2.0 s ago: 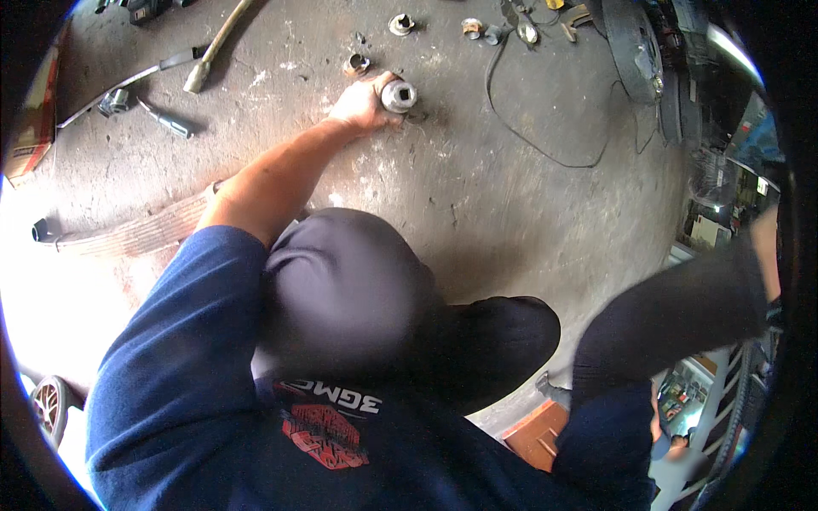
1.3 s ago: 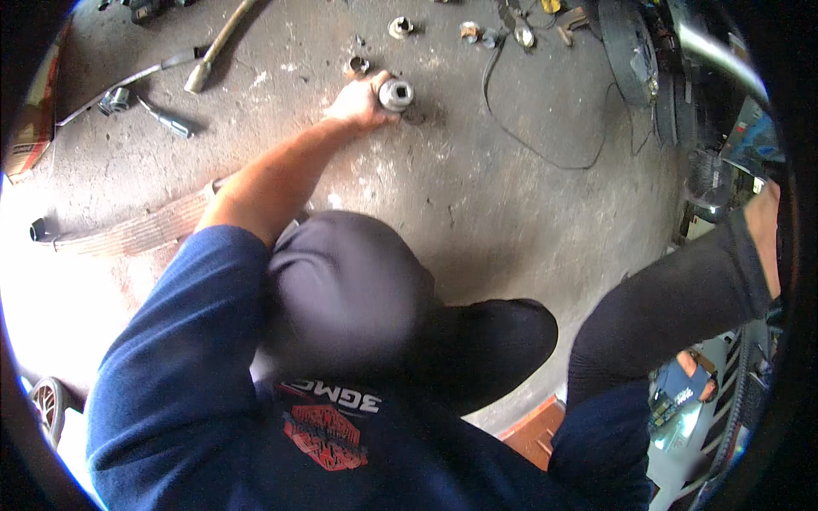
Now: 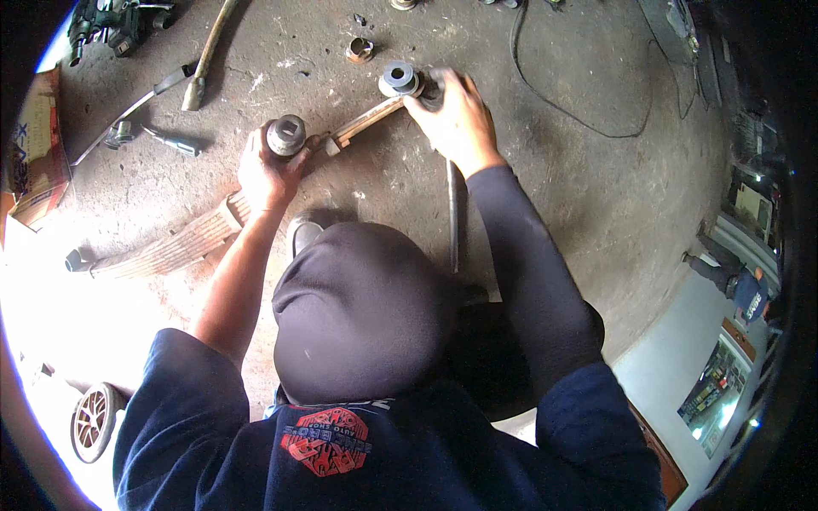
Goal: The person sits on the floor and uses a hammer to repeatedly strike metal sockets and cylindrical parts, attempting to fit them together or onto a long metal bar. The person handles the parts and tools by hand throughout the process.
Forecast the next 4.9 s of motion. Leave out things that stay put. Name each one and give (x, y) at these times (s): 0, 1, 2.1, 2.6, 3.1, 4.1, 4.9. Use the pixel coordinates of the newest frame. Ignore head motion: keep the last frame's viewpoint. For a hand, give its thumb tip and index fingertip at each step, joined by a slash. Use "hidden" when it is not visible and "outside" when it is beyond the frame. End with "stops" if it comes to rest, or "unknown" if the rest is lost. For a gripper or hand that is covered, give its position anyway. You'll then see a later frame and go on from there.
metal hammer: (452, 198) (452, 198) (452, 198) (452, 168) (497, 91) (479, 137) (502, 75)
large steel socket: (286, 134) (297, 147) (295, 129) (333, 103) (339, 94) (402, 67) (407, 71)
left hand: (305, 150)/(273, 124) (312, 159)/(277, 127) (322, 134)/(294, 99) (360, 113)/(327, 94) (363, 109)/(322, 93) (411, 90)/(390, 56) (415, 99)/(400, 54)
right hand: (413, 103)/(440, 80) (413, 94)/(422, 75) (407, 79)/(427, 79) (441, 194)/(459, 186) (457, 116)/(464, 121) (468, 149)/(458, 169) (486, 114)/(490, 141)

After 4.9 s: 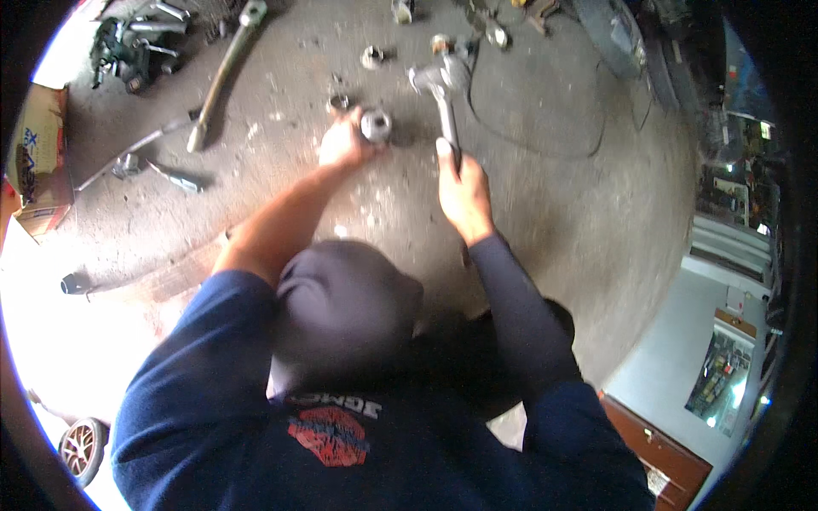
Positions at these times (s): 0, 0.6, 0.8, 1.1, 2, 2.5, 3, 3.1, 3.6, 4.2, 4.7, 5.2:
metal hammer: (447, 121) (665, 122) (549, 136) (430, 164) (448, 156) (431, 224) stops
large steel socket: (374, 125) (379, 123) (379, 122) (379, 125) (378, 127) (287, 166) (291, 164) (291, 163) (289, 160) (277, 167) (315, 287) (317, 286)
long steel leaf spring: (207, 258) (207, 258) (207, 258) (207, 258) (207, 258) (207, 258) (207, 258) (207, 258) (207, 258) (207, 258) (228, 249) (225, 251)
black rubber bushing: (374, 129) (374, 129) (374, 129) (374, 129) (374, 129) (374, 129) (370, 128) (371, 128) (367, 123) (462, 139) (433, 158) (433, 158)
left hand: (382, 150)/(368, 111) (385, 144)/(373, 111) (385, 144)/(372, 112) (386, 150)/(371, 113) (387, 146)/(367, 106) (306, 176)/(278, 159) (310, 173)/(283, 164) (309, 174)/(283, 165) (305, 175)/(278, 166) (299, 180)/(264, 168) (335, 297)/(304, 272) (332, 296)/(304, 273)
right hand: (439, 156)/(446, 179) (666, 108)/(618, 126) unknown

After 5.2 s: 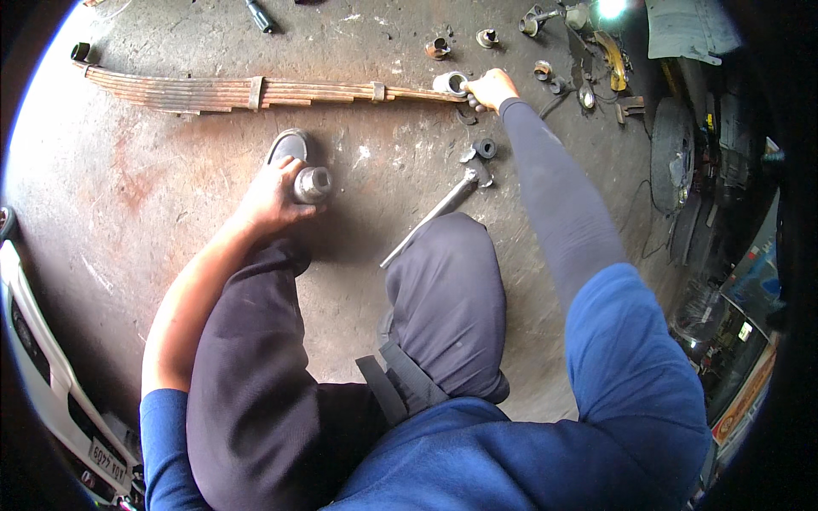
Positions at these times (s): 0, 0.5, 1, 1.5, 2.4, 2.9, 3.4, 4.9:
large steel socket: (311, 185) (338, 198) (362, 120) stops
long steel leaf spring: (249, 93) (249, 94) (240, 95) (240, 97) (248, 87) (240, 103) (234, 113) (203, 144)
short dark metal sleeve: hidden hidden hidden hidden (508, 101) (497, 145) (490, 169) (453, 258)
left hand: (316, 207)/(304, 168) (321, 214)/(330, 175) (323, 132)/(308, 99) (278, 120)/(268, 70) (253, 100)/(247, 65) (247, 119)/(251, 74) (247, 129)/(252, 85) (373, 180)/(340, 194)
right hand: (460, 85)/(468, 92) (470, 76)/(458, 81) (471, 85)/(459, 95) (468, 87)/(458, 97) (520, 92)/(515, 71) (520, 144)/(505, 107) (502, 172)/(499, 129) (491, 228)/(455, 201)

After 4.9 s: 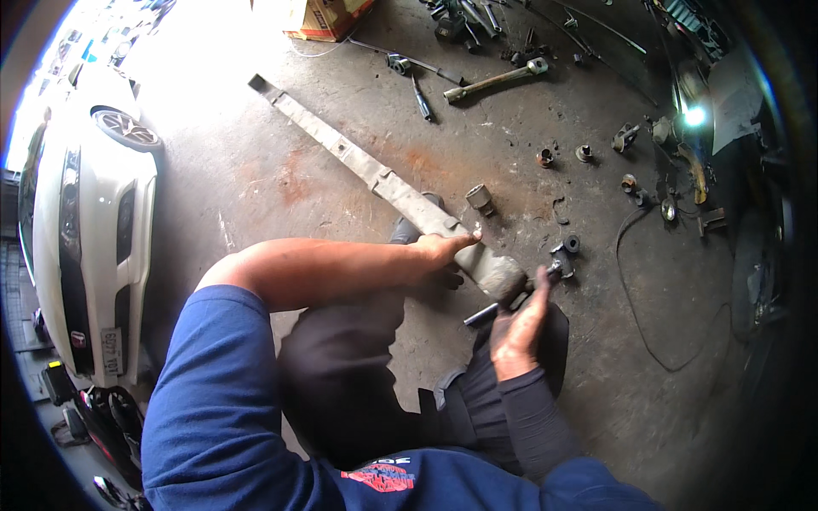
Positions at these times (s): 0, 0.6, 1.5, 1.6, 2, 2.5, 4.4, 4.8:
long steel leaf spring: (371, 172) (358, 212) (300, 188) (301, 187) (296, 200) (305, 185) (290, 207) (314, 187)
short dark metal sleeve: (518, 299) (448, 342) (370, 340) (369, 342) (375, 352) (369, 357) (376, 359) (377, 353)
left hand: (476, 231)/(451, 247) (422, 290)/(385, 286) (263, 304)/(247, 272) (263, 305)/(248, 272) (264, 302)/(252, 271) (255, 300)/(244, 266) (261, 305)/(263, 279) (277, 312)/(278, 295)
right hand: (547, 271)/(530, 262) (428, 340)/(440, 334) (349, 348)/(371, 342) (349, 350)/(372, 343) (357, 358)/(380, 349) (349, 366)/(374, 354) (360, 366)/(386, 347) (355, 364)/(384, 342)

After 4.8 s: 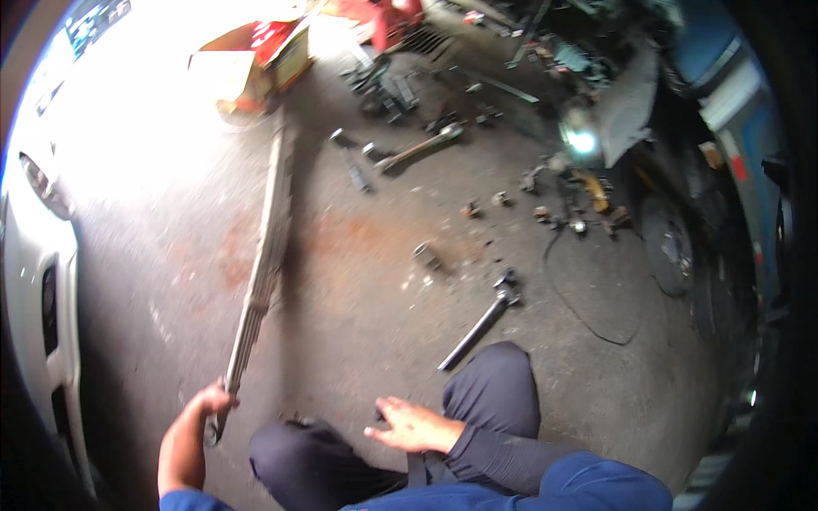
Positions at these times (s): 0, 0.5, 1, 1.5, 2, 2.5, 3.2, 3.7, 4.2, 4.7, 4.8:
short dark metal sleeve: (381, 414) (389, 407) (398, 408) (401, 405) (420, 264) hidden hidden hidden hidden hidden hidden
left hand: (237, 405)/(231, 386) (267, 405)/(268, 390) (276, 402)/(275, 389) (258, 400)/(238, 380) (206, 474)/(171, 445) (240, 474)/(204, 452) (239, 453)/(213, 438) (236, 435)/(212, 420) stops
right hand: (367, 430)/(381, 402) (374, 424)/(389, 397) (385, 420)/(399, 396) (389, 419)/(400, 385) (404, 284)/(419, 272) (432, 344)/(445, 326) (435, 347)/(437, 321) (442, 344)/(438, 325) (425, 349)/(432, 327) (415, 354)/(433, 328) (414, 354)/(432, 332)

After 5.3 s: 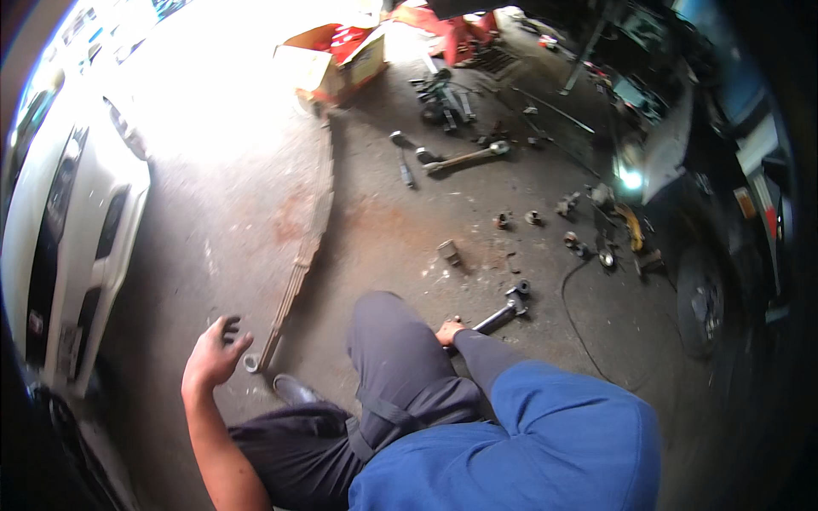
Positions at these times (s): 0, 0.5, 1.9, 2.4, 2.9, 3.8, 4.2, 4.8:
left hand: (249, 338)/(235, 322) (217, 321)/(205, 300) (221, 329)/(212, 312) (229, 334)/(220, 318) (229, 335)/(221, 320) stops
right hand: (427, 342)/(444, 330) (455, 333)/(458, 319) (446, 335)/(450, 330) stops

